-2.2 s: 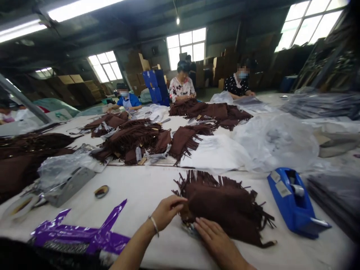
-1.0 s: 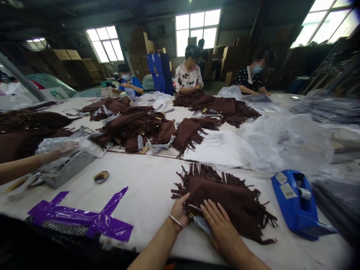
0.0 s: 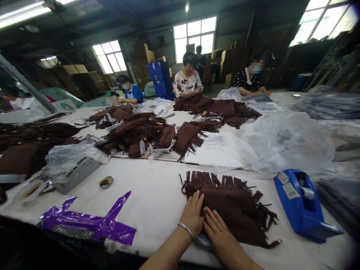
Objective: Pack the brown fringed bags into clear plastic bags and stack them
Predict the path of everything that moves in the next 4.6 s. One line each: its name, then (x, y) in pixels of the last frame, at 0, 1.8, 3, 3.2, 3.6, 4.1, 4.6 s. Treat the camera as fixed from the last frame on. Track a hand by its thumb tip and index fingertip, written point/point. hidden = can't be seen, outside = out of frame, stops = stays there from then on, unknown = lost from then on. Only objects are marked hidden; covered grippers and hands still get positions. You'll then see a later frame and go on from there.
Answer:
brown fringed bag: (228, 209) (231, 203) (221, 210) (222, 209) (226, 208) (222, 209) (223, 201)
left hand: (202, 206)/(201, 193) (228, 227)/(246, 224) (190, 194)/(188, 190) (191, 193)/(194, 190) (208, 207)/(212, 198) (180, 186)/(186, 193) (196, 174)/(203, 181)
right hand: (216, 234)/(202, 219) (302, 214)/(271, 189) (232, 212)/(225, 199) (227, 213)/(221, 201) (207, 201)/(199, 193) (202, 207)/(196, 201) (263, 194)/(249, 192)

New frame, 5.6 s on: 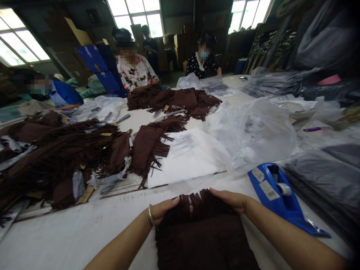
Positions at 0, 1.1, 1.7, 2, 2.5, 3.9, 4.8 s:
brown fringed bag: (202, 238) outside hidden hidden outside hidden hidden
clear plastic bag: (183, 157) (183, 157) (183, 157) (183, 157) (183, 162) (187, 166) (192, 159)
left hand: (180, 199)/(194, 207) (146, 257)/(146, 259) (176, 267)/(179, 269) outside (202, 184)/(202, 181) (193, 192)/(192, 196) (196, 180)/(186, 186)
right hand: (210, 191)/(202, 208) (244, 223)/(245, 221) outside (235, 249)/(226, 220) (225, 253)/(216, 235) (208, 181)/(208, 188) (200, 177)/(196, 178)

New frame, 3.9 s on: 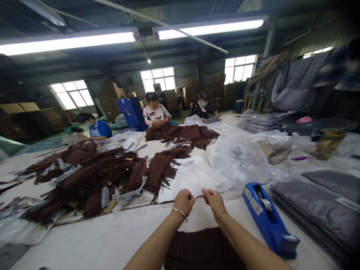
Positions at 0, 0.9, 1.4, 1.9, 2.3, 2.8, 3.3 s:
brown fringed bag: (201, 251) (201, 251) (201, 251) (201, 251) (201, 251) (201, 251) (188, 239)
clear plastic bag: (190, 181) (193, 176) (197, 177) (201, 177) (197, 194) (212, 206) (198, 219)
left hand: (193, 198)/(192, 201) (194, 186)/(188, 192) (183, 175)/(181, 180) (187, 193)/(189, 190) (158, 212)/(161, 196) (185, 200)/(186, 201) (169, 227)/(172, 231)
right hand: (203, 188)/(205, 197) (197, 184)/(196, 188) (196, 195)/(199, 202) (200, 190)/(196, 192) (239, 201)/(236, 194) (239, 217)/(231, 217) (231, 225)/(224, 231)

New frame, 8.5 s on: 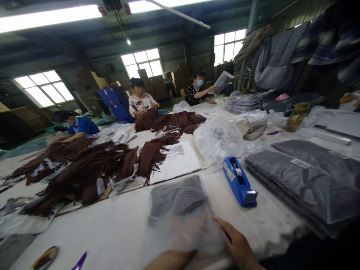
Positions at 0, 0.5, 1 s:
right hand: (222, 233)/(214, 218) (225, 238)/(220, 222) (228, 237)/(212, 228)

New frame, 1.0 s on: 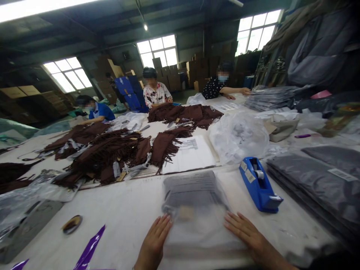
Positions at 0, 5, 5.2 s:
clear plastic bag: (195, 214) (201, 216) (203, 218)
left hand: (160, 236)/(175, 225) (175, 246)/(184, 233) (168, 254)/(178, 235)

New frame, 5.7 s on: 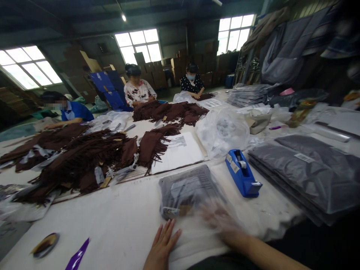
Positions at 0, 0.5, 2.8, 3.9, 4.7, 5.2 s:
left hand: (163, 249)/(181, 231) (166, 245)/(180, 233) (206, 250)/(208, 231) (170, 246)/(176, 235) unknown
right hand: (212, 224)/(202, 214) (222, 235)/(214, 222) (244, 229)/(242, 216) unknown

